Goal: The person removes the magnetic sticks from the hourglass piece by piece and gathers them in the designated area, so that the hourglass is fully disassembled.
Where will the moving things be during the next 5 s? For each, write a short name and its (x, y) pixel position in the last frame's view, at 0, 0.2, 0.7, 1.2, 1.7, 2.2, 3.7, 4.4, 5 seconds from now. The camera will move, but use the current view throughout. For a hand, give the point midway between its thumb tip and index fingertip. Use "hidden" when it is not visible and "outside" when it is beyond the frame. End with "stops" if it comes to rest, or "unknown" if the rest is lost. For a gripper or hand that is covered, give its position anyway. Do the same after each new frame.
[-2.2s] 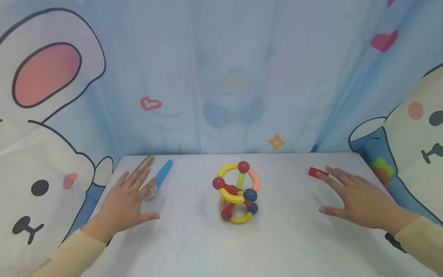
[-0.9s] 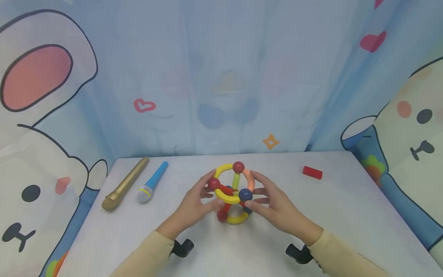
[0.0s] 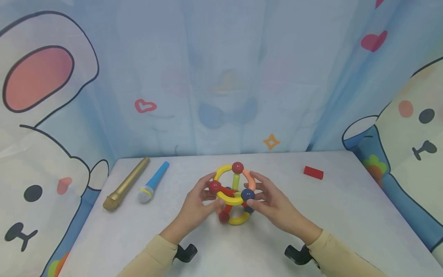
left hand: (234, 185) (234, 187) (238, 192) (237, 192) (240, 196) (250, 206) (243, 196) (234, 184) (249, 199)

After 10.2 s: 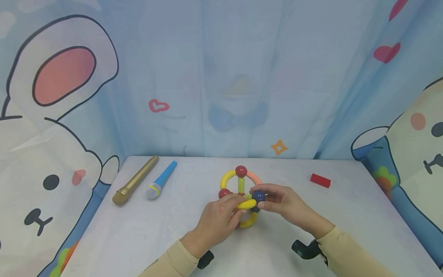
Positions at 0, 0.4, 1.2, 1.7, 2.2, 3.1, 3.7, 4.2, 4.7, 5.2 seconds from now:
yellow curved magnetic stick: (244, 205) (244, 205) (198, 225) (181, 220) (180, 220) (162, 220) (161, 219) stops
yellow curved magnetic stick: (226, 176) (226, 176) (226, 176) (226, 176) (226, 176) (226, 176) (226, 176) (226, 178) (226, 178) (225, 186)
red magnetic ball: (224, 194) (224, 194) (224, 194) (224, 194) (224, 194) (224, 194) (224, 194) (225, 195) (226, 196) (231, 204)
left hand: (258, 203) (258, 204) (215, 222) (197, 217) (199, 219) (183, 217) (213, 196) (243, 187) stops

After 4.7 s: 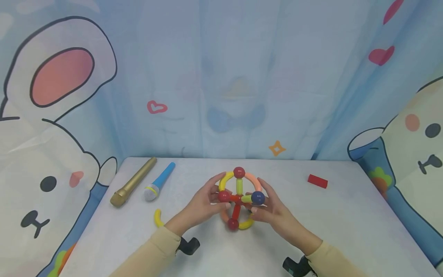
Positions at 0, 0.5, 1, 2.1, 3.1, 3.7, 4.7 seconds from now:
yellow curved magnetic stick: (224, 179) (223, 187) (223, 187) (221, 193) (223, 199) stops
red magnetic ball: (224, 197) (229, 205) (231, 205) (236, 207) (241, 208) stops
left hand: (241, 187) (241, 187) (244, 189) (240, 190) (242, 192) (242, 199) (242, 199)
right hand: (264, 191) (264, 189) (264, 188) (258, 189) (259, 200) (245, 207) (246, 205)

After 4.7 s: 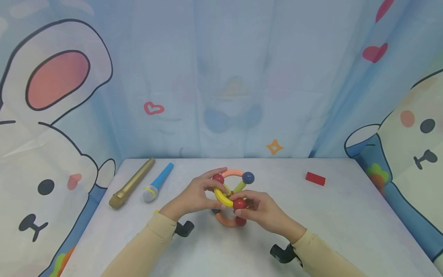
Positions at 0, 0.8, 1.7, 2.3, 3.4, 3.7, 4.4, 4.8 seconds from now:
red magnetic ball: (239, 205) (240, 205) (240, 204) (241, 202) (246, 198) (266, 199) (292, 191) (291, 190)
right hand: (244, 203) (244, 203) (246, 200) (246, 199) (252, 194) (272, 194) (301, 188) (301, 188)

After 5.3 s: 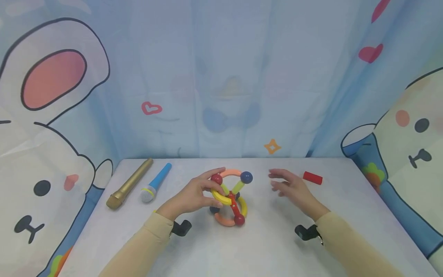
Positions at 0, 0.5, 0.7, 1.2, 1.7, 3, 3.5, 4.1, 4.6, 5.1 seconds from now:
yellow curved magnetic stick: (221, 198) (220, 197) (220, 197) (212, 194) (192, 201) (171, 220) (159, 222) (156, 214) stops
left hand: (236, 199) (235, 199) (235, 199) (228, 193) (208, 200) (189, 218) (180, 219) (237, 180) (238, 181) (234, 183)
right hand: (280, 176) (250, 173) (250, 173) (250, 173) (250, 173) (250, 173) (250, 173) (250, 173) (255, 185) (247, 197)

